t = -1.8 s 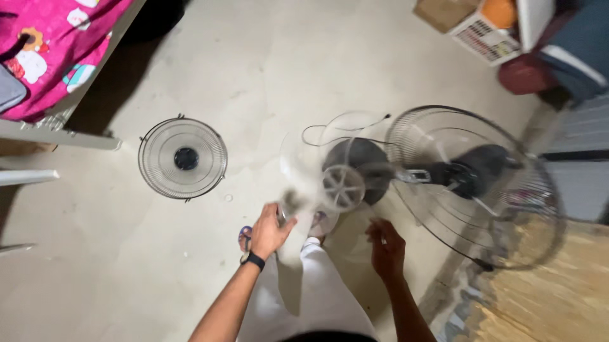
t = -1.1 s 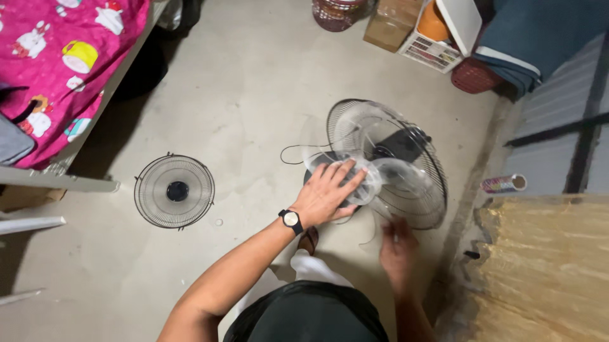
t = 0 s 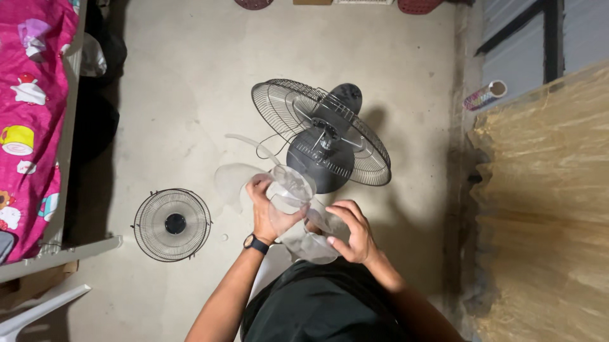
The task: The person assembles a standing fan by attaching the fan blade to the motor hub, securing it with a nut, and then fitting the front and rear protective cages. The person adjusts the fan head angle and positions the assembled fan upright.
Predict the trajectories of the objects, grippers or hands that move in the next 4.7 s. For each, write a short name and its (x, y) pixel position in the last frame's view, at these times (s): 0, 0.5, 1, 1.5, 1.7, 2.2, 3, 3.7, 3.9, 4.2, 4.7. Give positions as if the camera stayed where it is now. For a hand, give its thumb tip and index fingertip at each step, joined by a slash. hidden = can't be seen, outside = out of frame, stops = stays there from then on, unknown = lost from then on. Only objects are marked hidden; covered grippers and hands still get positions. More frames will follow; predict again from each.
clear plastic fan blade: (289, 190) (287, 194) (285, 191) (297, 181) (304, 177) (303, 170) (294, 182) (292, 184) (291, 186) (292, 185) (297, 172)
left hand: (305, 205)/(266, 176) (303, 215)/(264, 192) (304, 213)/(261, 178) (316, 190)/(284, 163) (322, 186)/(290, 159) (317, 183)/(290, 160) (310, 191)/(280, 170) (308, 195)/(277, 168) (306, 195)/(276, 168) (308, 195)/(277, 163) (312, 185)/(282, 158)
right hand: (328, 238)/(329, 208) (299, 220)/(312, 184) (303, 220)/(314, 185) (399, 140)/(408, 131) (380, 112)/(392, 102) (366, 182)/(368, 186) (317, 149)/(315, 157) (323, 148)/(319, 156) (331, 159)/(330, 163) (344, 176)/(344, 169) (378, 97)/(379, 94)

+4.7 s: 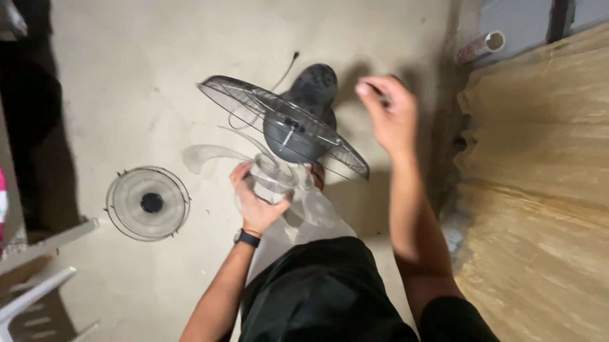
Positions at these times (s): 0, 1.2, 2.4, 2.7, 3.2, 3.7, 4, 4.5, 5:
clear plastic fan blade: (270, 178) (284, 141) (282, 143) (288, 133) (292, 124) (292, 128) (292, 129) (295, 122) (281, 133)
black standing fan with rear cage: (298, 116) (296, 123) (291, 137) (289, 140) (286, 145) (280, 148) (278, 151) (286, 150) (309, 123)
left hand: (289, 191)/(250, 163) (295, 173)/(253, 145) (292, 171)/(256, 148) (298, 161)/(263, 134) (305, 152)/(266, 128) (303, 153)/(267, 129) (302, 155)/(269, 130) (309, 150)/(270, 126) (303, 160)/(259, 136)
right hand: (361, 88)/(363, 81) (316, 90)/(321, 65) (318, 92)/(322, 68) (318, 92)/(323, 68) (318, 93)/(323, 69) (318, 92)/(324, 68) (319, 92)/(324, 69) (317, 92)/(321, 69) (362, 88)/(372, 63)

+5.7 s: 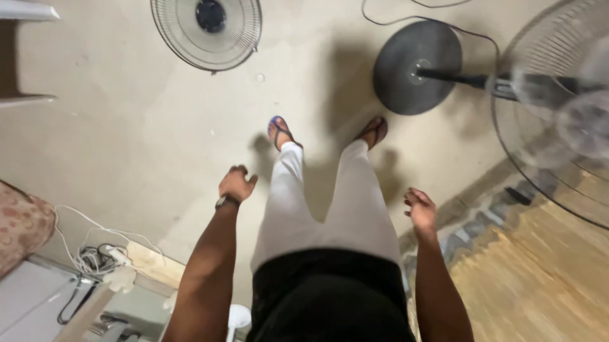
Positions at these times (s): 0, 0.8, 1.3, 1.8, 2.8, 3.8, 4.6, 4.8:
black standing fan with rear cage: (561, 95) (561, 95) (561, 95) (561, 95) (561, 95) (561, 95) (608, 8) (592, 9)
small translucent white nut: (260, 77) hidden hidden hidden (287, 137) (549, 189) (567, 51) (580, 40)
right hand: (408, 193)/(408, 189) (306, 157)/(308, 154) (306, 156)/(307, 150) (306, 162)/(307, 158) (329, 182)/(328, 179) (528, 185)/(547, 168) outside outside

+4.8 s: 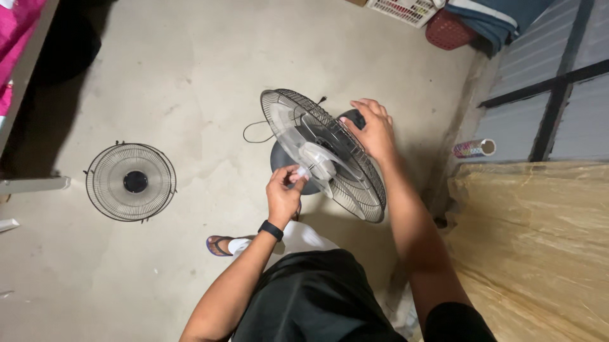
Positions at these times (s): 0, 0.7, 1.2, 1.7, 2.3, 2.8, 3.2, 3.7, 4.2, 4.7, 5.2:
left hand: (304, 179)/(298, 168) (308, 175)/(301, 166) (302, 168)/(303, 169) (298, 163)/(300, 172) (296, 165)/(308, 180) (299, 168)/(305, 180) (301, 169)/(301, 175) (296, 167)/(308, 184) (299, 169)/(300, 176) (302, 172)/(301, 171) (304, 170)/(303, 173)

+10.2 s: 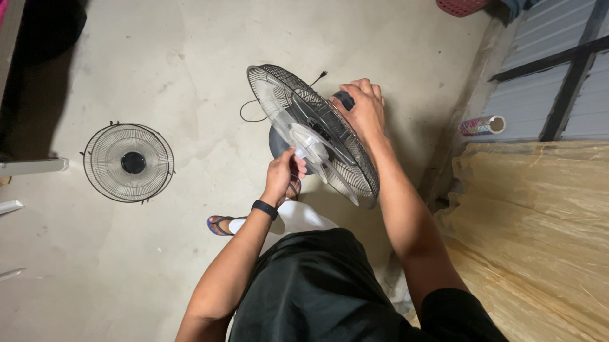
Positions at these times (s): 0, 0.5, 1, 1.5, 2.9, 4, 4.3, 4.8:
left hand: (291, 149)/(300, 163) (295, 150)/(299, 157) (293, 150)/(296, 155) (292, 148)/(301, 161) (300, 153)/(297, 151) (301, 152)/(301, 153) (301, 151)/(302, 153) (307, 156)/(305, 155)
right hand: (331, 100)/(341, 88) (331, 101)/(340, 88) (330, 101)/(340, 89) (330, 101)/(340, 89) (385, 143)/(397, 130) (351, 193)/(356, 190) stops

